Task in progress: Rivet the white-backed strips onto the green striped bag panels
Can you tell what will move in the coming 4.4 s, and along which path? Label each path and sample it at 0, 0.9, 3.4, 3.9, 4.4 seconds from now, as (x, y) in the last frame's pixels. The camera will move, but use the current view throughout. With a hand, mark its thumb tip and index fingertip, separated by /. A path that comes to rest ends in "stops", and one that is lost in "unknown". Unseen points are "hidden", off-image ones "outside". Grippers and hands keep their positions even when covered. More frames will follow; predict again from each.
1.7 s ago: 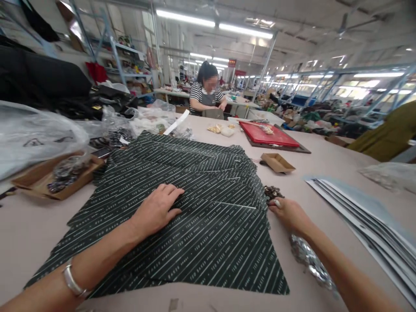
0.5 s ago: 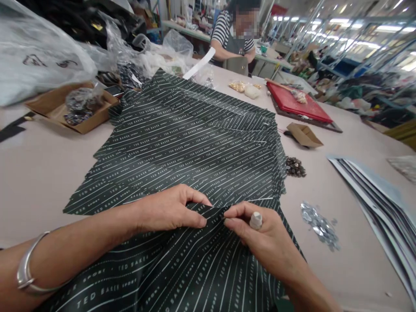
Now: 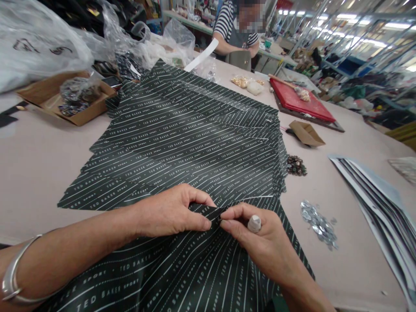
green striped bag panel: (192, 264) (197, 264) hidden hidden (215, 233)
white-handled hand tool: (254, 224) (247, 250) (354, 219) (363, 234) (363, 239)
left hand: (214, 228)/(215, 223) (216, 225)/(217, 233) unknown
right hand: (222, 222)/(221, 228) (230, 230)/(223, 229) (330, 215)/(333, 218) (328, 216)/(328, 216) (332, 217)/(344, 230)

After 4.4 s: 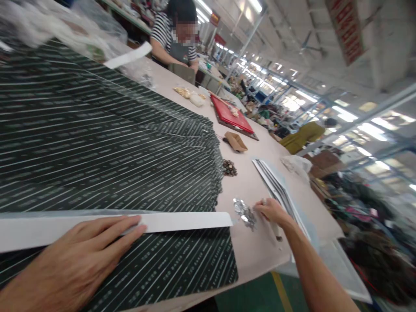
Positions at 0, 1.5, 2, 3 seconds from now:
green striped bag panel: (143, 264) (94, 289) (94, 291) (88, 283)
white-backed strip: (120, 225) (97, 227) (107, 229) (102, 226)
white-handled hand tool: (270, 218) (183, 210) (178, 211) (144, 212)
left hand: (113, 243)/(148, 230) (123, 250)/(143, 232) (124, 247)/(142, 231) (124, 246)/(140, 233)
right hand: (254, 207)/(261, 214) (185, 179)/(187, 179) (198, 181)/(193, 187) (164, 190)/(147, 196)

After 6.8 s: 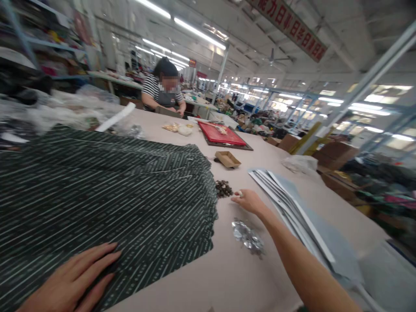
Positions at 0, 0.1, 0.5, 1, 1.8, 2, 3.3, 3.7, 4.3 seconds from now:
green striped bag panel: (104, 230) (104, 230) (106, 247) (97, 254) (84, 309) (91, 310) outside outside outside
white-handled hand tool: (240, 195) (240, 195) (241, 201) (242, 202) (243, 198) (246, 197) (170, 310) outside outside
small dark metal rivet: hidden hidden hidden hidden hidden (231, 194) outside outside outside
right hand: (234, 198)/(237, 199) (231, 198)/(233, 199) (227, 197)/(231, 202) (228, 201)/(234, 204) (228, 197)/(232, 200) (230, 192)/(234, 196) (133, 311)/(142, 311) outside outside

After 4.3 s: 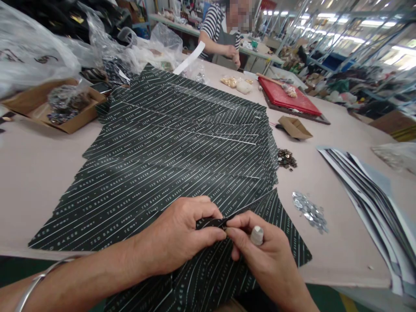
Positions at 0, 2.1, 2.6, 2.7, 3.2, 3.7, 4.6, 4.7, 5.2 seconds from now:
green striped bag panel: (198, 269) (237, 228) (224, 230) (221, 231) (208, 233) (189, 232) (187, 232) stops
white-backed strip: hidden (229, 202) (217, 200) (214, 200) (203, 198) (200, 199) (194, 196) stops
white-handled hand tool: (257, 237) (274, 229) (352, 222) (352, 219) (340, 221) (239, 203) (244, 204) (244, 204) (244, 207)
small silver washer: hidden hidden hidden hidden (303, 200) (221, 206) stops
right hand: (228, 226)/(227, 236) (265, 222)/(258, 212) (328, 208)/(322, 205) (327, 208)/(320, 205) (306, 199)/(304, 207) (226, 203)/(228, 213) (227, 204)/(220, 207) stops

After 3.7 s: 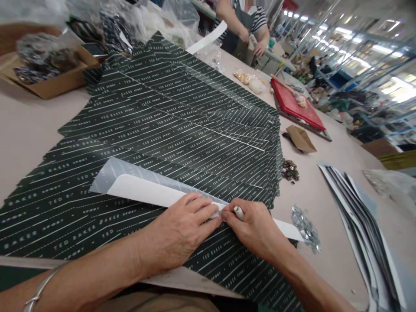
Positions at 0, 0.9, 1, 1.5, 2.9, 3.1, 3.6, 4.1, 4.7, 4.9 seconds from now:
white-backed strip: (198, 204) (192, 199) (193, 199) (193, 202) (197, 200) (197, 200) (192, 200) stops
white-handled hand tool: (241, 215) (247, 216) (247, 217) (247, 220) (262, 220) (256, 214) (252, 214) (254, 214) (259, 215) (251, 213)
right hand: (227, 212)/(228, 223) (227, 213)/(219, 215) (228, 212)/(219, 215) (227, 213)/(220, 214) (304, 194)/(295, 200) (290, 191)/(283, 197) (283, 193)/(278, 198) (290, 195)/(280, 199) (292, 199)/(279, 200) (268, 200)/(254, 206)

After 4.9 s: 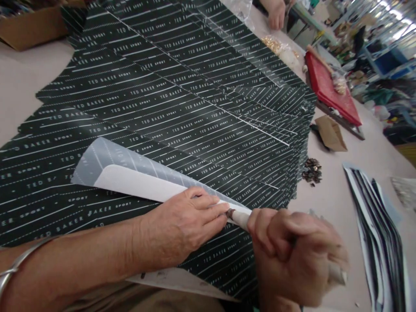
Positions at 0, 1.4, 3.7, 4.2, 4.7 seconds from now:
green striped bag panel: hidden hidden (170, 210) (167, 217) (165, 224)
white-handled hand tool: (283, 243) (270, 239) hidden hidden (366, 260)
left hand: (213, 230)/(227, 221) (208, 226)/(214, 227) (204, 173)/(212, 159) unknown
right hand: (314, 230)/(288, 233) (329, 203)/(294, 212) unknown

